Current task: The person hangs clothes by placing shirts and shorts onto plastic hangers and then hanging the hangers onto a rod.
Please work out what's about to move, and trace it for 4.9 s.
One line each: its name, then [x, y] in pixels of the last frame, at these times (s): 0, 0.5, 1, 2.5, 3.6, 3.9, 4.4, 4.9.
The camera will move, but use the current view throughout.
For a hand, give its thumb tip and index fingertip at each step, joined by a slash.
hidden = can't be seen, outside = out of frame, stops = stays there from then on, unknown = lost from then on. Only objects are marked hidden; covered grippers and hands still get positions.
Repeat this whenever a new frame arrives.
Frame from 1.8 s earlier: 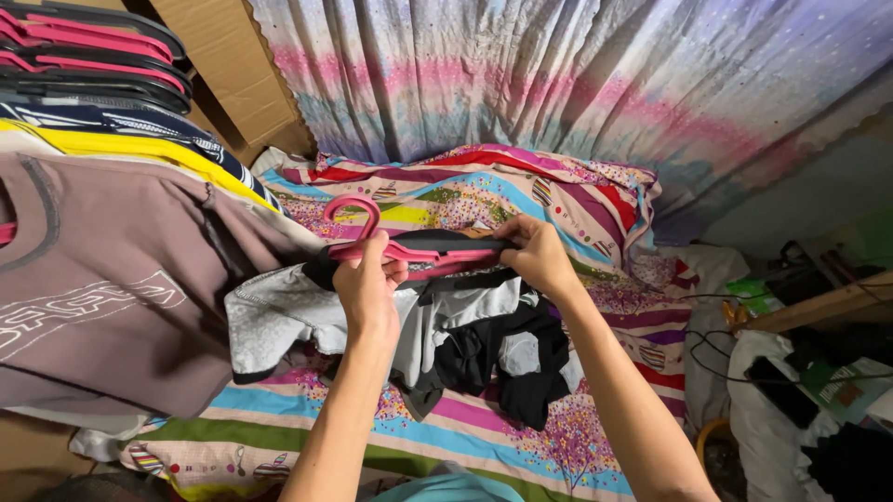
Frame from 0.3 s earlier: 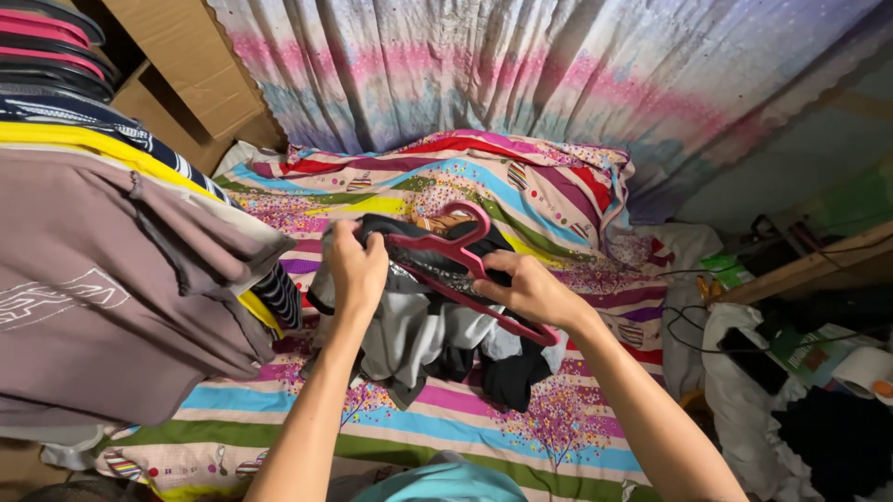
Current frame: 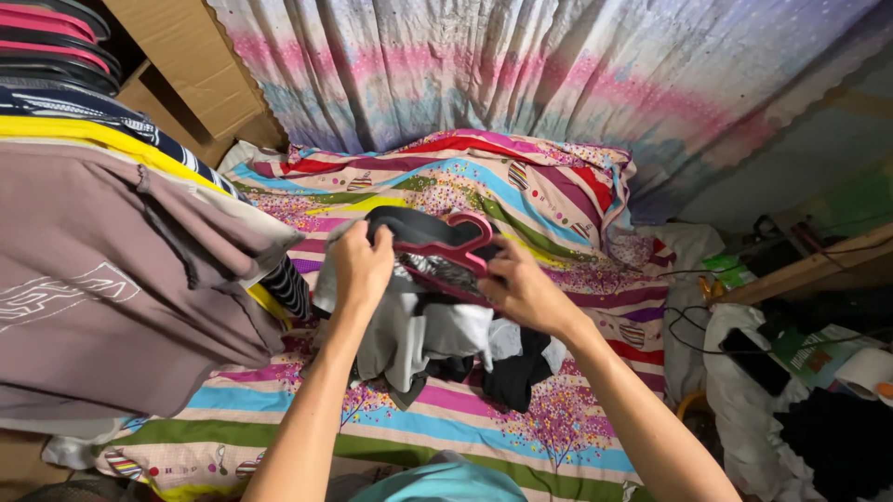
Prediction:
gray and black printed T-shirt: [405, 293] [379, 308] [411, 310] [472, 223] [511, 334] stops
pink plastic hanger: [458, 261] [523, 237] [425, 234] [381, 228] [373, 202] [342, 131] [220, 13] outside
left hand: [381, 226]/[373, 233] [356, 254]/[349, 238] [407, 236]/[427, 247] [365, 247]/[396, 242] [354, 236]/[357, 233] [247, 209]/[219, 183] [165, 185]/[103, 142] [103, 208]/[21, 146]
right hand: [482, 289]/[487, 280] [556, 257]/[550, 261] [474, 254]/[455, 265] [501, 203]/[515, 167] [441, 266]/[432, 274] [417, 202]/[409, 208] [325, 82]/[326, 78] [165, 26]/[165, 21]

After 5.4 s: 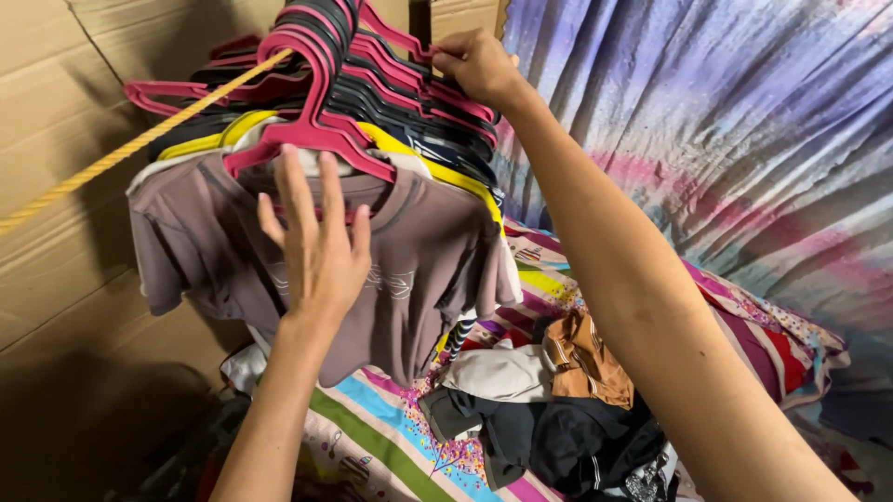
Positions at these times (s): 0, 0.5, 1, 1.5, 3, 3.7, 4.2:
mauve printed T-shirt: [356, 286] [356, 286] [343, 285] [362, 292] [577, 378] [597, 383] [597, 393]
pink plastic hanger: [307, 139] [307, 139] [292, 133] [290, 126] [625, 299] [638, 320] [659, 312]
left hand: [366, 215]/[325, 157] [279, 185]/[207, 138] [315, 211]/[255, 162] [338, 204]/[301, 167] [628, 308]/[608, 305] [623, 318]/[596, 317] [646, 294]/[615, 298]
right hand: [437, 58]/[435, 51] [405, 176]/[427, 138] [402, 197]/[411, 170] [412, 183]/[422, 163] [659, 317]/[695, 298] [737, 327]/[738, 322] [690, 364]/[691, 339]

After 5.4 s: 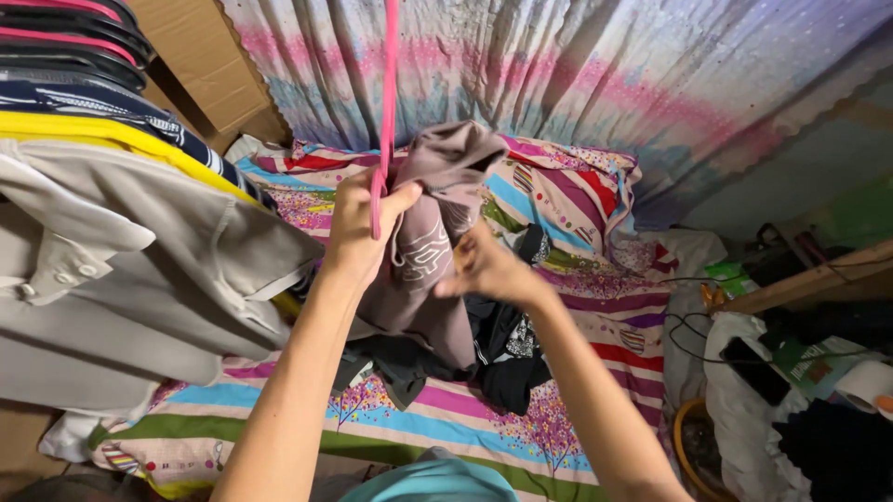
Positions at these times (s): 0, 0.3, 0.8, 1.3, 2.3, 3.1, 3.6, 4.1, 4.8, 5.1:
mauve printed T-shirt: [430, 244] [427, 235] [467, 233] [478, 226] [459, 216] stops
pink plastic hanger: [384, 160] [374, 157] [383, 230] [440, 204] [420, 201] [318, 106] outside outside hidden hidden
light gray polo shirt: [133, 272] [133, 272] [133, 272] [133, 272] [133, 272] [133, 272] [133, 272] [133, 272] outside outside
left hand: [416, 190]/[411, 196] [409, 184]/[409, 181] [405, 227]/[398, 235] [446, 202]/[448, 204] [410, 228]/[404, 238] [181, 191]/[108, 128] [183, 200]/[95, 136] outside outside outside
right hand: [439, 292]/[443, 221] [447, 283]/[436, 265] [513, 203]/[510, 199] [496, 198]/[493, 190] [459, 182]/[461, 132] [411, 117]/[401, 111] [191, 16]/outside outside [8, 212]/[1, 183] [73, 182]/[14, 151]

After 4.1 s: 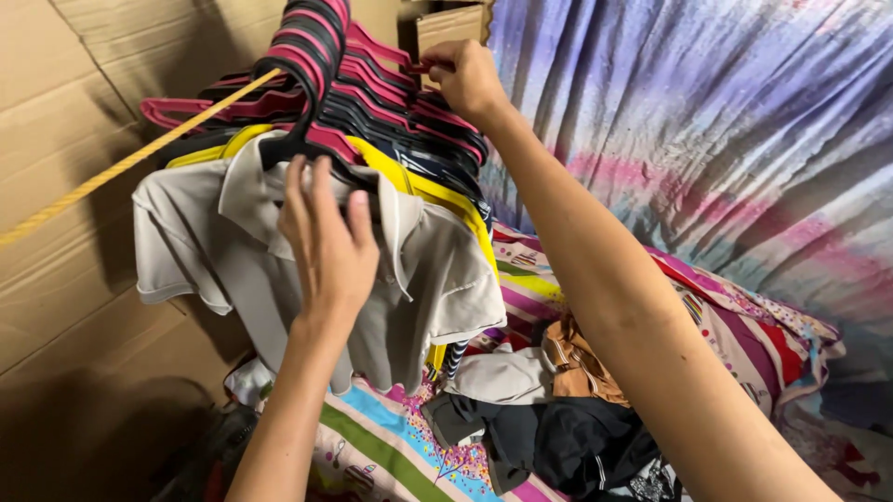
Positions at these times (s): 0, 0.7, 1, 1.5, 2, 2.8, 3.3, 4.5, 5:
light gray polo shirt: [279, 265] [290, 261] [301, 246] [445, 322] [524, 340] [571, 367] [578, 374] [565, 368] [550, 371]
black plastic hanger: [300, 151] [290, 144] [304, 130] [515, 241] [607, 287] [636, 313] [655, 334] [688, 373] [717, 299]
left hand: [361, 196]/[327, 159] [348, 185]/[334, 166] [366, 157]/[360, 152] [550, 232]/[547, 245] [625, 287]/[620, 289] [635, 335]/[636, 338] [557, 302]/[548, 256] [515, 288]/[526, 282] [599, 331]/[608, 284]
right hand: [432, 72]/[426, 55] [391, 204]/[393, 185] [436, 199]/[418, 170] [628, 263]/[638, 231] [676, 340]/[697, 319] [661, 377]/[652, 327] [678, 390]/[681, 378] [717, 403]/[706, 389] [724, 343]/[690, 353]

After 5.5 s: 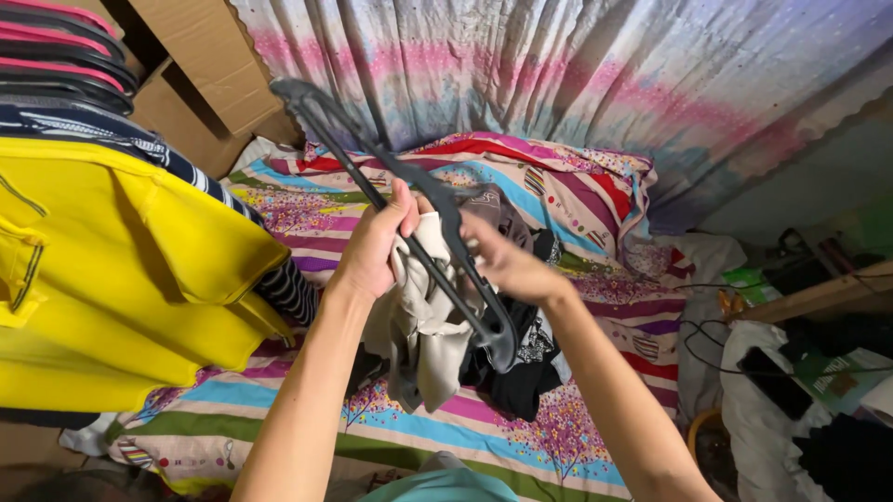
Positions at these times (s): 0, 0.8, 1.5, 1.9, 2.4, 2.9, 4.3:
light gray polo shirt: [421, 307] [483, 258] [473, 252] [465, 292] stops
black plastic hanger: [412, 216] [401, 163] [383, 199] [357, 181] [314, 80] [106, 1] [31, 28]
yellow polo shirt: [112, 272] [112, 272] [112, 272] [112, 272] [112, 272] [112, 272] outside
left hand: [397, 182]/[402, 230] [416, 186]/[442, 196] [394, 213]/[416, 223] [368, 204]/[388, 207] [221, 181]/[158, 153] [122, 223]/[23, 188] [116, 231]/[30, 196]
right hand: [458, 281]/[444, 212] [517, 198]/[511, 190] [514, 191]/[507, 190] [440, 275]/[405, 278] [382, 177]/[387, 181] [267, 62]/[268, 69] [131, 17]/outside

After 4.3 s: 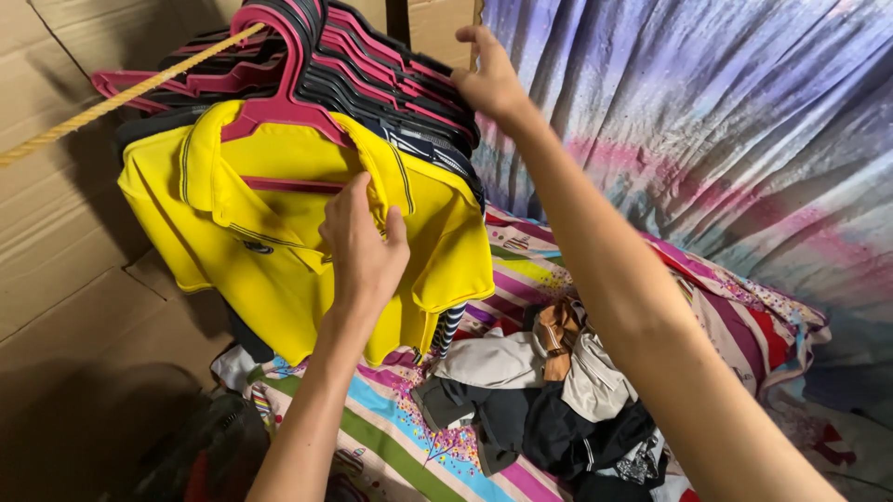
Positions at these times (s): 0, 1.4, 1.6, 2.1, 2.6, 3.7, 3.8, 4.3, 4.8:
yellow polo shirt: [300, 237] [541, 290] [577, 302] [618, 311] [636, 341] [676, 376] [663, 379] [656, 386] [647, 372]
pink plastic hanger: [286, 123] [576, 185] [618, 218] [688, 257] [686, 292] [695, 289] [688, 287] [669, 245] [666, 294]
left hand: [396, 214]/[366, 172] [456, 207]/[434, 181] [504, 235]/[484, 230] [563, 253]/[546, 249] [542, 246]/[532, 239] [589, 280]/[601, 286] [588, 277]/[600, 285] [610, 273]/[612, 280] [669, 312]/[652, 301]
right hand: [460, 66]/[464, 27] [675, 215]/[666, 217] [721, 232]/[710, 227] [756, 246]/[740, 249] [711, 307]/[720, 303] [743, 308]/[728, 310] [758, 312]/[746, 309] [760, 315]/[739, 303] [674, 355]/[690, 301]

